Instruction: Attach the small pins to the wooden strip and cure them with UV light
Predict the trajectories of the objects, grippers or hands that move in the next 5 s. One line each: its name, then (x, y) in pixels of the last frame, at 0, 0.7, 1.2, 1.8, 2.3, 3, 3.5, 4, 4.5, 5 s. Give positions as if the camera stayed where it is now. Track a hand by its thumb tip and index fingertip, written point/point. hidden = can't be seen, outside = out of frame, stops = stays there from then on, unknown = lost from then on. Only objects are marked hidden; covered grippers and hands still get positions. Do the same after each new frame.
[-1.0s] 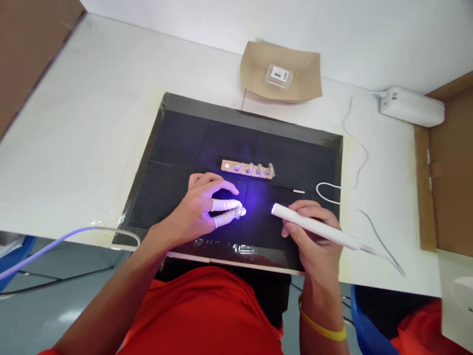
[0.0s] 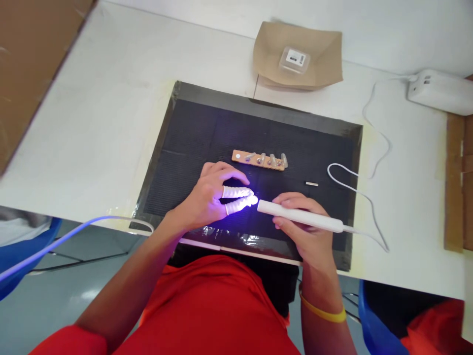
white corded UV light pen: (300, 216) (302, 215) (301, 231) (305, 212) (300, 209) (306, 219) (295, 235) (282, 241) (277, 237) (281, 234)
small translucent nail tip pin: (253, 200) (253, 198) (255, 201) (255, 203) (254, 202) (254, 201) (252, 193) (250, 189) stops
left hand: (248, 197)/(247, 185) (249, 195)/(251, 191) (251, 198)/(249, 188) (253, 203)/(252, 194) (252, 202)/(252, 199) (251, 199)/(251, 192) (248, 191)/(249, 186) (247, 188)/(248, 186) stops
right hand: (271, 217)/(281, 209) (274, 212)/(283, 205) (269, 226)/(278, 218) (274, 209)/(284, 201) (270, 207)/(277, 198) (273, 215)/(283, 208) (264, 220)/(274, 215) (254, 227)/(263, 220) (251, 224)/(259, 218) (255, 220)/(264, 214)

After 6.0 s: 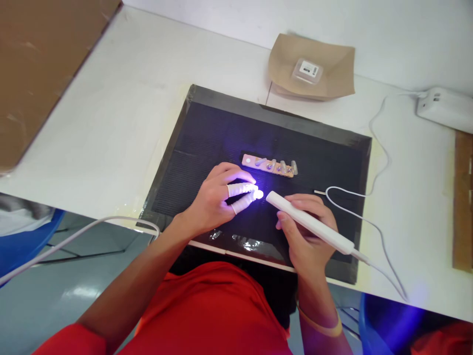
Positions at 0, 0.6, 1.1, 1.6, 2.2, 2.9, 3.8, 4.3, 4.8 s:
white corded UV light pen: (310, 223) (302, 216) (293, 217) (299, 235) (325, 230) (325, 232) (314, 243) (316, 223) (326, 215)
small translucent nail tip pin: (258, 194) (256, 191) (254, 192) (257, 190) (264, 213) (264, 231) (252, 180) (250, 166) (247, 156)
left hand: (254, 193)/(257, 192) (250, 191)/(250, 194) (250, 192)/(251, 194) (253, 188)/(256, 187) (261, 212)/(263, 212) (258, 229)/(265, 231) (249, 178)/(250, 179) (249, 163)/(249, 163) (245, 153)/(245, 154)
right hand: (277, 212)/(289, 205) (274, 207)/(277, 200) (268, 208)/(269, 202) (268, 222)/(274, 217) (289, 223)/(301, 217) (290, 233)/(302, 224) (281, 232)/(291, 229) (284, 213)/(296, 209) (290, 204)/(305, 199)

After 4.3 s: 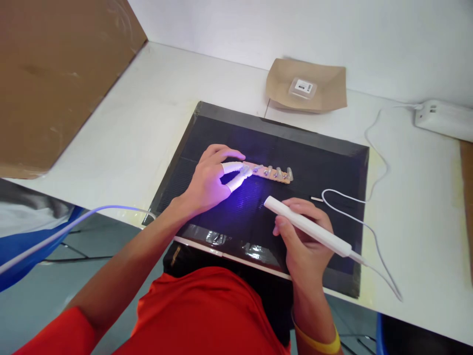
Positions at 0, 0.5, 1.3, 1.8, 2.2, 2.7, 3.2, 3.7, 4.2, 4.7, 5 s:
white corded UV light pen: (307, 226) (317, 217) (315, 218) (316, 218) (316, 219) (312, 219) (310, 217) stops
left hand: (247, 169)/(247, 169) (243, 160)/(245, 161) (244, 163)/(247, 164) (246, 168)/(247, 166) (245, 169)/(247, 166) (245, 168)/(249, 166) (246, 169)/(249, 164) (248, 167)/(250, 165) stops
right hand: (278, 216)/(288, 212) (284, 207)/(297, 203) (285, 209)/(297, 203) (285, 208)/(297, 203) (284, 209)/(297, 205) (280, 210)/(293, 206) (279, 209)/(291, 205) stops

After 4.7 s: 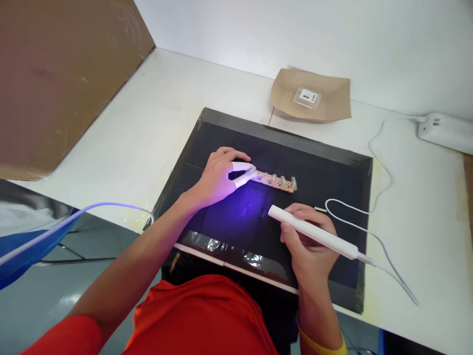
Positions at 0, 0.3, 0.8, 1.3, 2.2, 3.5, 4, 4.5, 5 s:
left hand: (249, 172)/(253, 169) (249, 172)/(253, 169) (251, 171)/(253, 172) (251, 171)/(254, 174) (247, 172)/(250, 169) (250, 172)/(246, 167) (253, 172)/(248, 167) (257, 163)/(253, 168) (249, 182)/(241, 171)

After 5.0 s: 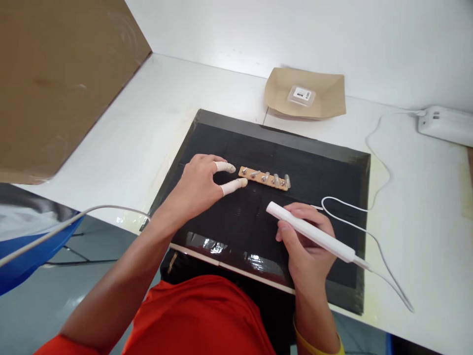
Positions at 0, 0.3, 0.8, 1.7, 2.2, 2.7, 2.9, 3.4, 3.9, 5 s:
white corded UV light pen: (310, 231) (310, 231) (308, 231) (320, 216) (309, 209) (333, 202) (347, 190) (346, 186) (350, 173) (345, 172)
small translucent nail tip pin: (250, 178) (250, 183) (247, 184) (249, 185) (250, 185) (249, 185) (249, 185) (246, 186) (242, 186) (232, 192)
left hand: (244, 181)/(236, 171) (240, 182)/(238, 175) (242, 181)/(241, 182) (246, 185)/(245, 187) (246, 184)/(247, 190) (244, 183)/(243, 189) (245, 182)/(244, 187) (244, 184)/(240, 189) (241, 185)/(236, 189) (229, 198)/(228, 182)
right hand: (281, 219)/(290, 217) (280, 219)/(290, 216) (279, 219)/(289, 216) (328, 216)/(309, 203) (319, 225)/(321, 210) (378, 223)/(364, 230) (376, 218)/(373, 211) (368, 222)/(369, 204) (391, 199)/(387, 183) (354, 195)/(355, 193)

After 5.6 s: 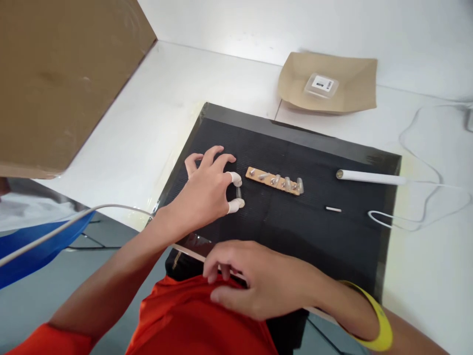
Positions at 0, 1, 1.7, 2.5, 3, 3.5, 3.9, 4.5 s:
left hand: (235, 197)/(233, 190) (232, 193)/(234, 185) (249, 175)/(253, 167) (242, 168)/(250, 167) (242, 168)/(249, 167) (241, 178)/(254, 174) (243, 176)/(266, 176) (245, 170)/(260, 175)
right hand: (214, 300)/(209, 286) (196, 300)/(192, 278) stops

